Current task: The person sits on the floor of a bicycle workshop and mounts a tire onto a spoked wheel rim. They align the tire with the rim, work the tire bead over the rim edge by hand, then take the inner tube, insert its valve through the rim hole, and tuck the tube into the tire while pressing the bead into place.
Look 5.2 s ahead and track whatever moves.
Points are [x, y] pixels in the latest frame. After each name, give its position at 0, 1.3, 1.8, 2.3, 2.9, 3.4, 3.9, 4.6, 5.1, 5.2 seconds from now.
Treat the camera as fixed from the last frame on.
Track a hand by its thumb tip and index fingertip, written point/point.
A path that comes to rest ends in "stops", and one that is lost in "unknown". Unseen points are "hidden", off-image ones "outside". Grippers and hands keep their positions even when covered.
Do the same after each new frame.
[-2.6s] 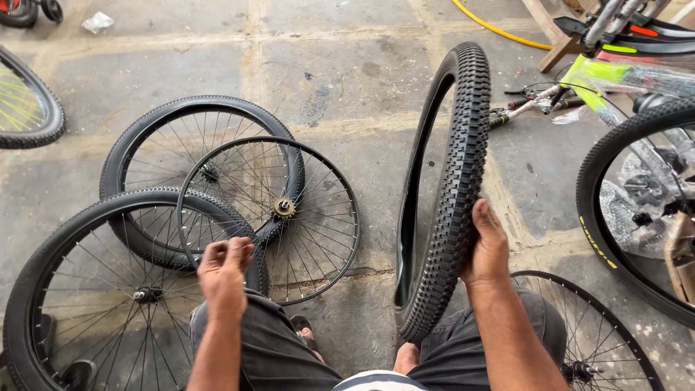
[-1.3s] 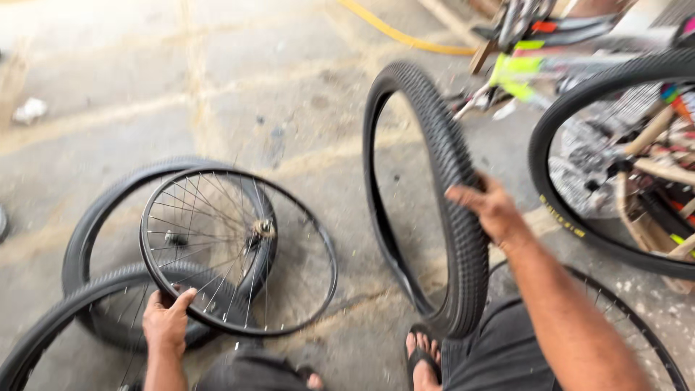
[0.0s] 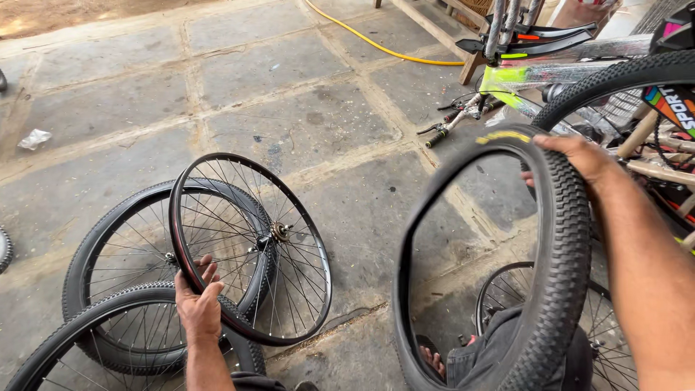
black knobby tire with yellow lettering: [494, 266] [456, 213] [476, 220] [481, 230] [492, 251] [506, 288] [489, 262] [496, 257] [515, 255] [515, 250]
spoked wheel rim with red tape and sprocket: [252, 248] [370, 234] [402, 234] [406, 236] [432, 249] [438, 256] [427, 247] [457, 249] [483, 242] [483, 237]
left hand: [219, 279]/[197, 255] [373, 272]/[359, 240] [409, 255]/[393, 223] [413, 225]/[400, 201] [442, 206]/[434, 209] [467, 214]/[464, 205] [474, 222]/[466, 198] [479, 357]/[432, 271] [518, 369]/[470, 275] [519, 365]/[460, 280]
right hand: [541, 132]/[526, 147] [485, 193]/[478, 196] [505, 193]/[492, 190] [507, 208]/[492, 209] [513, 251]/[503, 239] [520, 281]/[502, 259] [517, 257]/[513, 247] [499, 242]/[475, 207] [498, 246]/[485, 253] [485, 260]/[473, 238]

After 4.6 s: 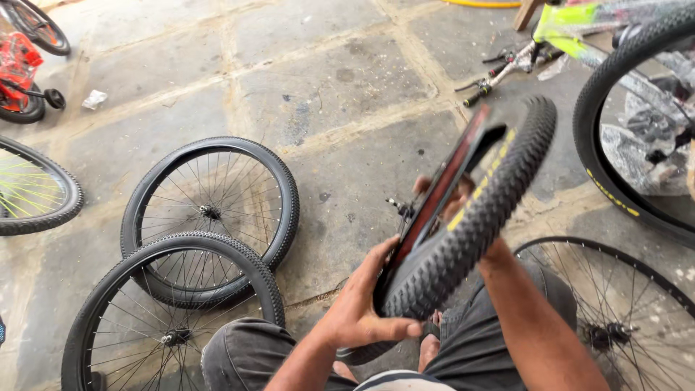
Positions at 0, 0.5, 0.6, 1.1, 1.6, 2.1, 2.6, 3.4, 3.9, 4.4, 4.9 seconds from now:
black knobby tire with yellow lettering: [462, 228] [486, 228] [483, 223] [438, 212] [453, 206] [427, 211] [407, 220] [504, 147] [463, 156] [457, 162] [445, 187]
spoked wheel rim with red tape and sprocket: [426, 217] [458, 212] [456, 207] [425, 209] [436, 214] [417, 223] [404, 235] [487, 139] [440, 180] [431, 198] [426, 212]
left hand: [416, 331]/[392, 238] [447, 348]/[418, 246] [441, 344]/[410, 250] [379, 325]/[370, 253] [408, 291]/[384, 229] [406, 265]/[373, 202] [388, 254]/[356, 198] [377, 256]/[350, 192] [395, 174]/[402, 131] [395, 192]/[399, 144] [364, 213]/[363, 167]
right hand: [470, 212]/[452, 173] [480, 217]/[467, 225] [460, 232]/[453, 207] [446, 196]/[445, 187] [424, 217]/[425, 205] [419, 199]/[422, 183] [456, 171]/[454, 161] [523, 111]/[512, 98] [340, 218]/[334, 194] [359, 240]/[348, 224] [364, 237]/[359, 241]

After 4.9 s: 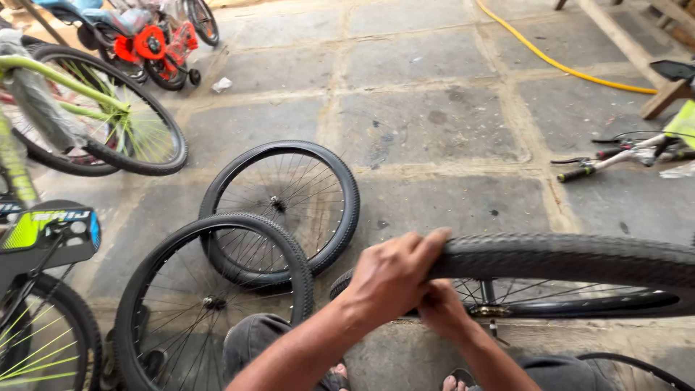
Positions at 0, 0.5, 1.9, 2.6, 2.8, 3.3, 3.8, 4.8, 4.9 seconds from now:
black knobby tire with yellow lettering: [521, 277] [504, 258] [455, 264] [435, 239] [435, 236] [430, 235] [438, 238] [429, 249] [431, 251]
spoked wheel rim with red tape and sprocket: [491, 295] [473, 283] [471, 272] [422, 271] [417, 270] [419, 267] [422, 272] [427, 277] [429, 279]
red-handled metal tool: hidden hidden hidden hidden [463, 319] [390, 267] [380, 289] [389, 305] [389, 305]
left hand: [425, 275]/[438, 230] [431, 251]/[447, 201] [398, 235]/[394, 198] [355, 245]/[344, 200] [365, 242]/[351, 196] [356, 239]/[348, 200] [364, 245]/[358, 205] [353, 277]/[341, 244] [353, 279]/[342, 247]
right hand: [414, 293]/[408, 296] [410, 259]/[406, 265] outside [571, 368]/[574, 355] [440, 326]/[437, 318] [378, 274]/[376, 275] [358, 285]/[353, 290] [369, 304]/[371, 309] [368, 306]/[371, 309]

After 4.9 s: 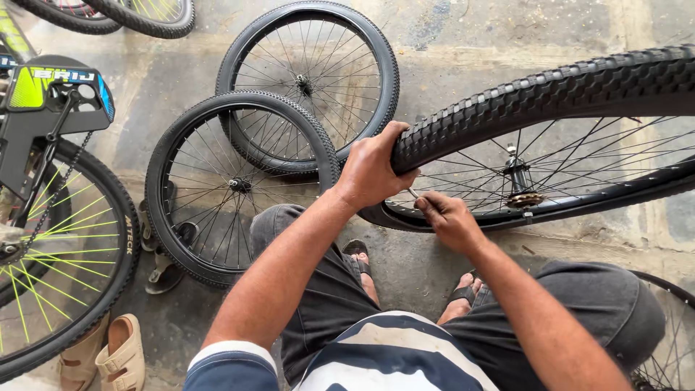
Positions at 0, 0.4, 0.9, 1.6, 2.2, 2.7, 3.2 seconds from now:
black knobby tire with yellow lettering: [532, 143] [536, 150] [547, 151] [562, 133] [429, 132] [474, 157] [507, 123]
spoked wheel rim with red tape and sprocket: [519, 179] [524, 180] [533, 183] [537, 165] [446, 136] [481, 149] [508, 114]
red-handled metal tool: [421, 203] [433, 195] [407, 218] [376, 247] [401, 272] stops
left hand: [414, 170]/[406, 129] [427, 177]/[419, 136] [442, 180]/[438, 142] [457, 125]/[449, 88] [379, 115]/[345, 100] [405, 130]/[389, 125] [430, 126]/[402, 115]
right hand: [419, 202]/[420, 205] [431, 198]/[444, 198] [425, 209]/[428, 210] [380, 245]/[379, 243] [406, 258]/[418, 222] [466, 249]/[479, 232] [464, 170]/[480, 158]

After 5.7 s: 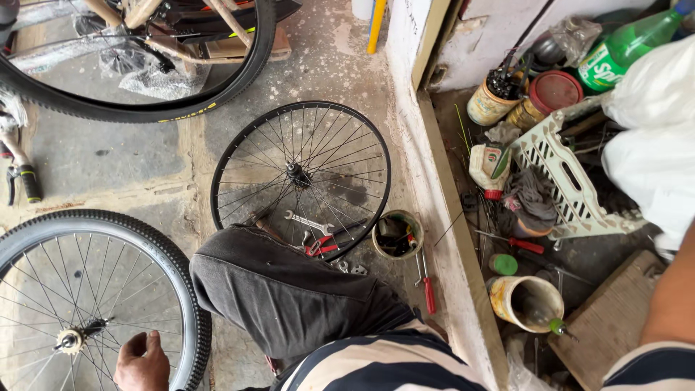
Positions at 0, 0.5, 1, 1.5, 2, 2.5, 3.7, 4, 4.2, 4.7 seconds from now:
white sack: hidden hidden hidden [221, 221] [196, 181] [177, 86] [234, 131] [204, 134] [173, 139] [148, 180]
left hand: [152, 325]/[142, 332] [133, 338]/[125, 342] outside outside outside outside outside outside outside outside

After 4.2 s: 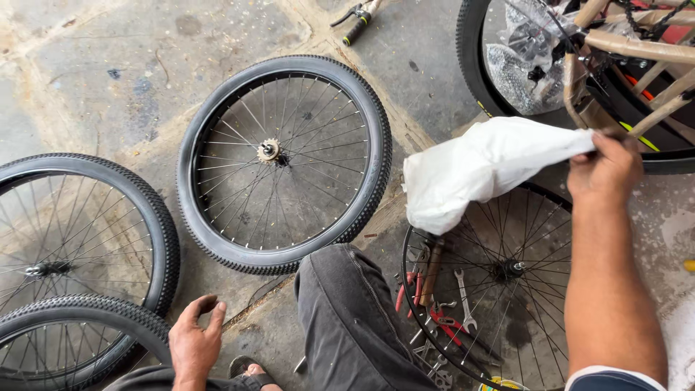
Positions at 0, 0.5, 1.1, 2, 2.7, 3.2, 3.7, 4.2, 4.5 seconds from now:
white sack: [486, 168] [437, 173] [433, 159] hidden hidden outside outside [576, 288] [576, 288]
left hand: [224, 301]/[213, 295] [219, 307]/[209, 298] [221, 295]/[210, 289] [235, 308]/[226, 295] [262, 289]/[256, 275] [273, 304]/[263, 289] [260, 318]/[250, 307] [229, 321]/[218, 311] [235, 317]/[223, 305]
right hand: [597, 134]/[608, 124] [433, 222]/[441, 214] [471, 154]/[463, 138] unknown

